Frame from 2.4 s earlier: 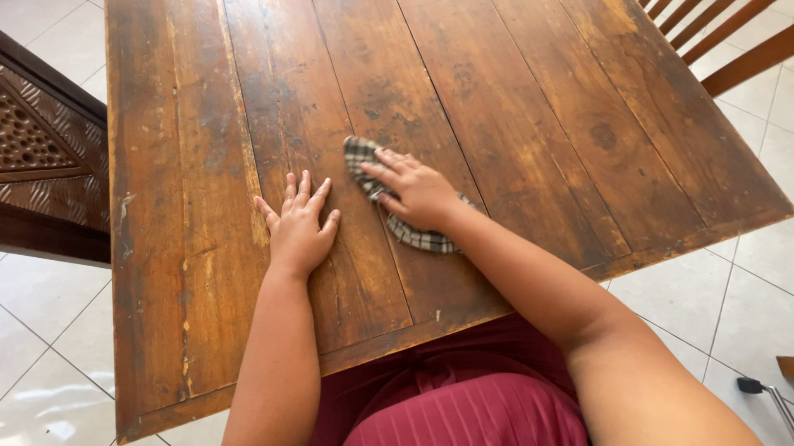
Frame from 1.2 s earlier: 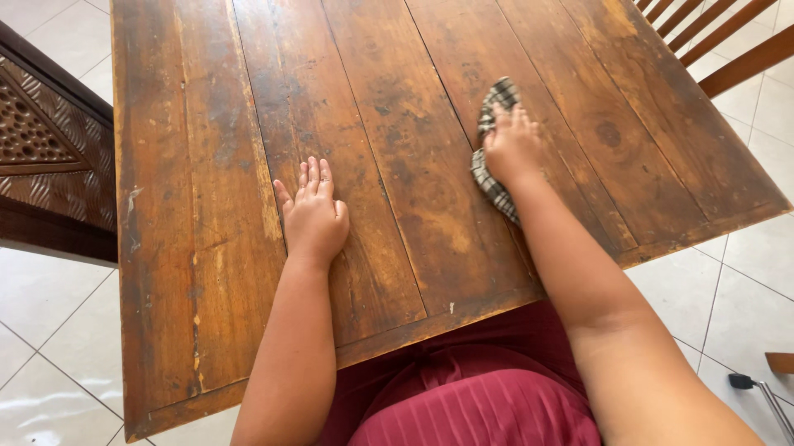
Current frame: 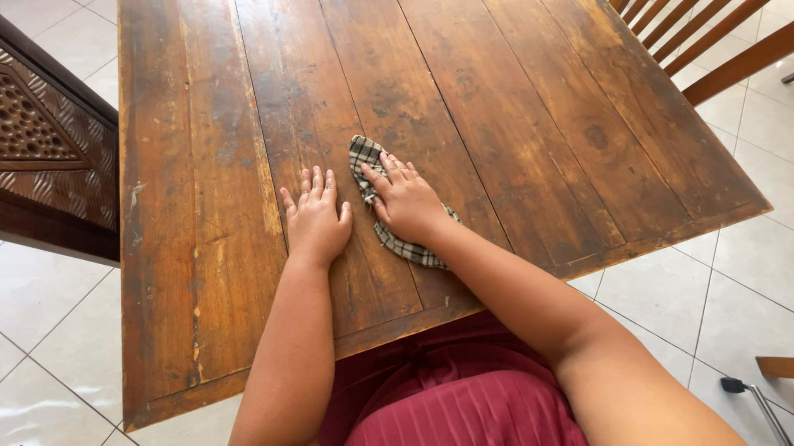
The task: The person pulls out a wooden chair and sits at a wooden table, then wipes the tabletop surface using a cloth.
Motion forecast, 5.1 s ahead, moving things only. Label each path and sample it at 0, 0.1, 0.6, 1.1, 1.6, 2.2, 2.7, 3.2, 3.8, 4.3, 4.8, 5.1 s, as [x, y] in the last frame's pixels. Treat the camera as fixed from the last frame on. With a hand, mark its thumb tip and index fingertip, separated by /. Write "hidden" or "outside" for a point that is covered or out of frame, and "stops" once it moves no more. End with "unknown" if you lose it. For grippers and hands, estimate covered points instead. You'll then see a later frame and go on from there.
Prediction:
black and cream plaid cloth: [390, 206] [404, 200] [462, 157] [428, 175] [394, 195] [524, 160] [450, 240] [505, 220] [683, 181] [558, 218] [650, 133] [532, 164]
left hand: [346, 205]/[326, 170] [347, 204]/[328, 170] [346, 203]/[328, 168] [345, 202]/[331, 169] [343, 202]/[330, 168] [345, 200]/[333, 166] [346, 203]/[335, 170] [361, 202]/[353, 172] [466, 170]/[441, 136] [464, 130]/[445, 101] stops
right hand: [376, 198]/[368, 162] [392, 192]/[384, 157] [453, 144]/[461, 111] [419, 166]/[415, 131] [379, 193]/[371, 153] [516, 138]/[531, 109] [439, 244]/[423, 206] [492, 217]/[493, 180] [674, 173]/[681, 144] [543, 222]/[533, 180] [643, 116]/[671, 87] [519, 160]/[517, 121]

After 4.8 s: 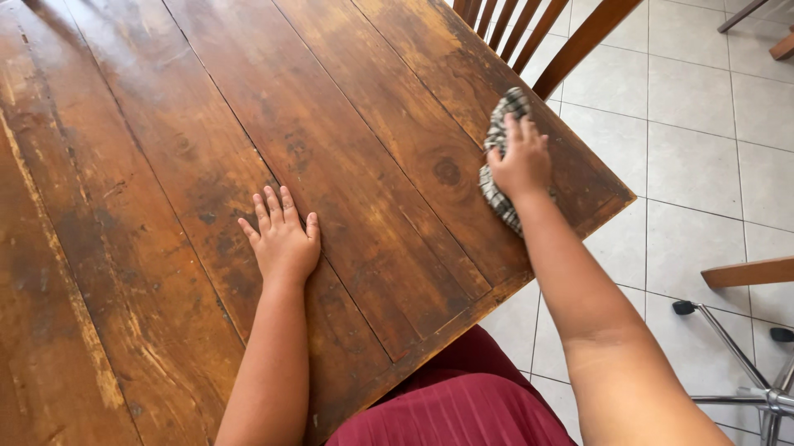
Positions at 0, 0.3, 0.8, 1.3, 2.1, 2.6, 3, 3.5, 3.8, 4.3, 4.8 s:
black and cream plaid cloth: [506, 161] [380, 246] [479, 127] [405, 158] [352, 187] [442, 99] [309, 182] [470, 112] [338, 173] [480, 138] [381, 241]
left hand: [311, 215]/[280, 188] [311, 215]/[280, 188] [311, 214]/[280, 186] [303, 219]/[278, 189] [305, 219]/[276, 190] [302, 219]/[276, 189] [306, 218]/[278, 189] [302, 217]/[274, 188] [303, 217]/[276, 188] [303, 218]/[279, 189] [314, 231]/[292, 200]
right hand: [494, 145]/[512, 109] [368, 243]/[351, 204] [469, 111]/[484, 81] [396, 162]/[380, 120] [340, 196]/[315, 159] [429, 89]/[442, 60] [295, 188]/[275, 152] [455, 99]/[472, 71] [321, 173]/[315, 136] [463, 126]/[474, 97] [368, 242]/[354, 204]

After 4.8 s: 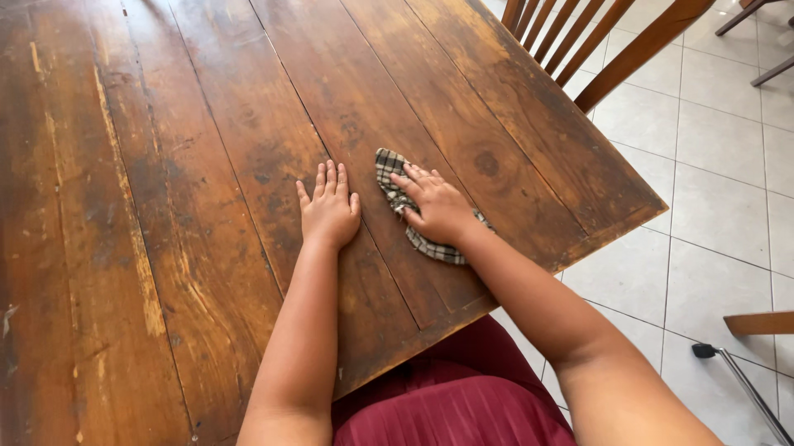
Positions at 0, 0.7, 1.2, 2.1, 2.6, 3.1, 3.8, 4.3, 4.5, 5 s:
black and cream plaid cloth: [418, 209] [415, 231] [547, 162] [533, 164] [400, 233] [548, 165] [468, 202] [404, 163] [368, 187] [476, 139]
left hand: [356, 195]/[340, 165] [369, 223]/[344, 191] stops
right hand: [406, 209]/[397, 172] [404, 225]/[399, 187] [534, 143]/[553, 116] [520, 149]/[535, 121] [378, 235]/[369, 196] [537, 146]/[559, 114] [459, 200]/[453, 163] [387, 160]/[390, 123] [351, 184]/[343, 151] [462, 124]/[478, 96]

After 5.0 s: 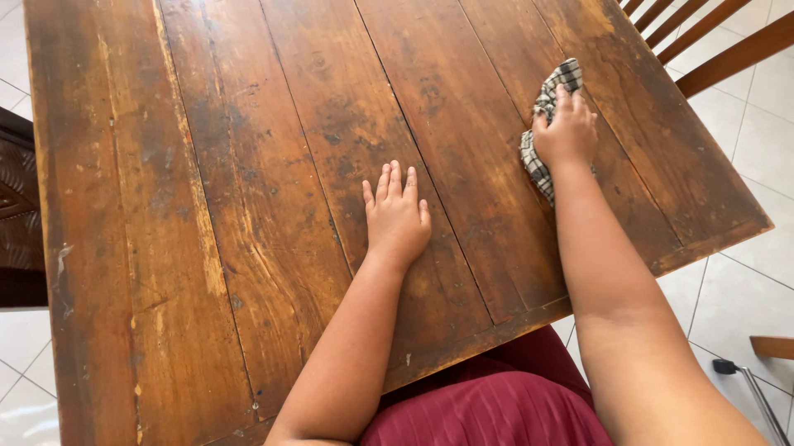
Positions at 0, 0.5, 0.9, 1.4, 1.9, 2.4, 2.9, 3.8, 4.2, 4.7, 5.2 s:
black and cream plaid cloth: [551, 131] [478, 197] [545, 180] [573, 204] [519, 219] [674, 187] [579, 191] [592, 179] [637, 126] [625, 113] [532, 142]
left hand: [423, 203]/[406, 168] [422, 204]/[405, 168] [426, 207]/[411, 171] [449, 215]/[437, 175] [452, 215]/[443, 179] [515, 181]/[510, 144] [533, 167]/[533, 130] [515, 160]/[513, 120] [516, 159]/[505, 119] [519, 158]/[500, 116] [513, 153]/[491, 111]
right hand: [540, 112]/[563, 83] [466, 195]/[463, 152] [534, 166]/[553, 131] [561, 194]/[576, 158] [498, 214]/[510, 172] [661, 170]/[696, 141] [560, 183]/[575, 144] [574, 171]/[581, 132] [618, 113]/[648, 83] [605, 103]/[621, 75] [517, 139]/[516, 102]

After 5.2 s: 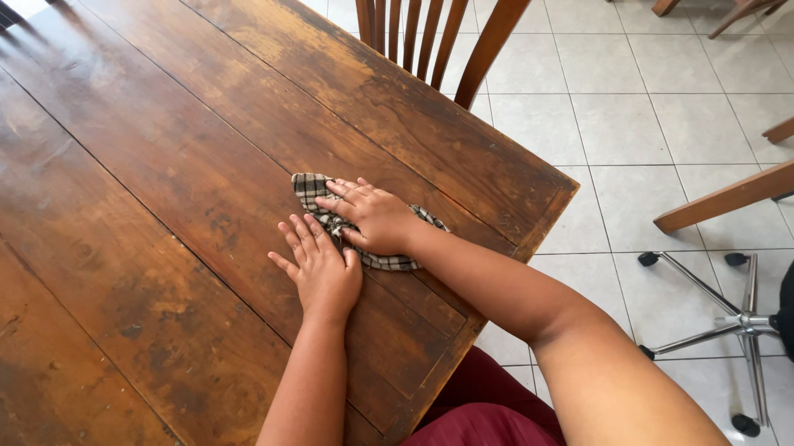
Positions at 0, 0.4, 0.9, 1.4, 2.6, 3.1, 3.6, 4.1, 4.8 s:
black and cream plaid cloth: [361, 224] [471, 158] [402, 255] [488, 202] [353, 372] outside outside outside outside
left hand: [347, 246]/[304, 216] [345, 251]/[307, 219] [347, 259]/[315, 227] [341, 353]/[296, 318] [312, 420]/[261, 396] [314, 434]/[261, 408] outside outside/[274, 433] outside
right hand: [345, 229]/[323, 195] [448, 155]/[454, 119] [379, 263]/[370, 217] [465, 196]/[480, 154] [350, 358]/[340, 287] [280, 353]/[267, 324] [280, 368]/[262, 329] [296, 346]/[274, 314] [284, 348]/[260, 314]

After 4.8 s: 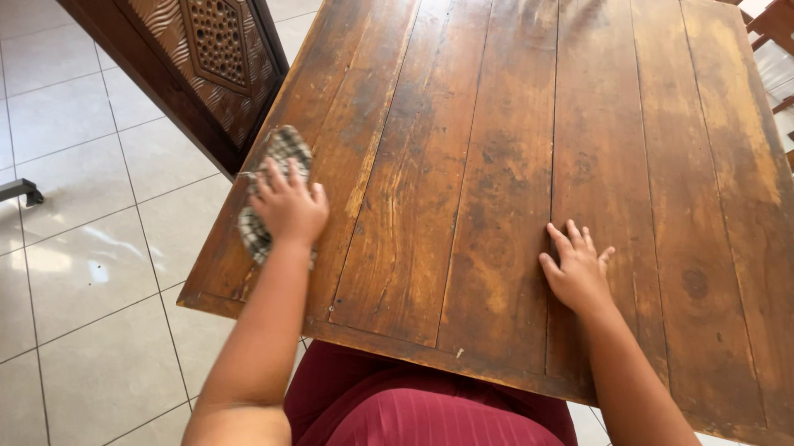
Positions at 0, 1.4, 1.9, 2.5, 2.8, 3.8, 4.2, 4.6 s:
black and cream plaid cloth: [275, 195] [454, 139] [542, 214] [464, 108] [572, 181] [574, 188] [390, 99] [567, 167]
left hand: [314, 185]/[287, 158] [479, 149]/[490, 123] [565, 234]/[592, 210] [488, 114]/[487, 86] [589, 203]/[615, 184] [590, 203]/[613, 186] [410, 98]/[400, 72] [588, 182]/[603, 156]
right hand: [544, 254]/[555, 224] [589, 206]/[582, 186] [622, 207]/[626, 184] [600, 214]/[617, 190] [607, 214]/[640, 184] [612, 224]/[640, 189] [611, 225]/[638, 192] [610, 217]/[639, 190]

